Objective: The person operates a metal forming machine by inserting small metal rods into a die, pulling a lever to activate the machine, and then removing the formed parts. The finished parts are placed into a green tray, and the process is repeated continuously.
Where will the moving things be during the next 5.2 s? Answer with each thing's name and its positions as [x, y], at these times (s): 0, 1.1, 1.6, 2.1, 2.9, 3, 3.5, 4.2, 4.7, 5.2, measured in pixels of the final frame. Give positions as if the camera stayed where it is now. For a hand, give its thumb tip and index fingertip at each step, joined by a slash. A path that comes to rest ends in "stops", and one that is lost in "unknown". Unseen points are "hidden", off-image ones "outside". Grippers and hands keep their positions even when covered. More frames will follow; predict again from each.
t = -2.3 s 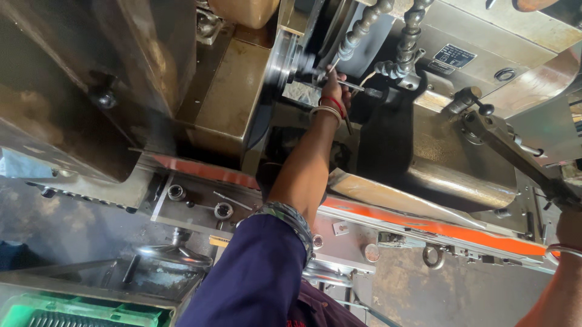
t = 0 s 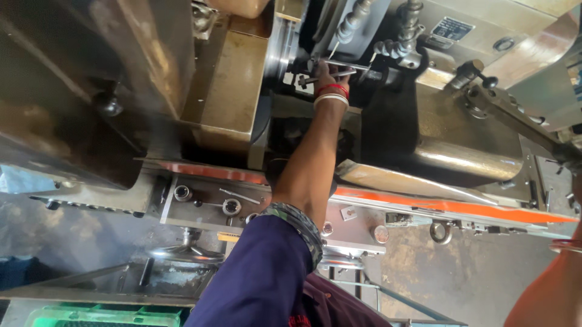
steel rod: [333, 75] [328, 77] [323, 70] [210, 174] outside outside outside outside outside hidden
small metal clamp with screw: [303, 81] [300, 81] hidden hidden outside outside outside outside outside outside
left hand: [317, 54]/[320, 50] [315, 55]/[316, 51] [349, 62]/[343, 51] [47, 240]/[55, 237] outside outside outside outside outside outside

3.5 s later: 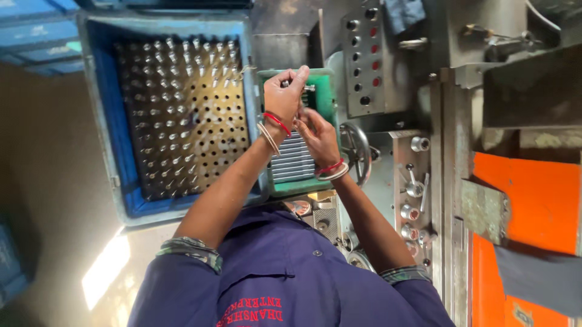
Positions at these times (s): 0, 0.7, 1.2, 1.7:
steel rod: [286, 84] [177, 112] [214, 58] hidden
steel rod: hidden [283, 128] [299, 139] [288, 130]
small metal clamp with screw: [303, 87] [183, 110] [221, 108] [262, 106]
left hand: [303, 68]/[300, 88] [193, 100]/[192, 106] [220, 76]/[214, 76] [259, 89]/[259, 113]
right hand: [302, 119]/[302, 112] [287, 125]/[281, 121] [296, 142]/[297, 137] [308, 147]/[313, 154]

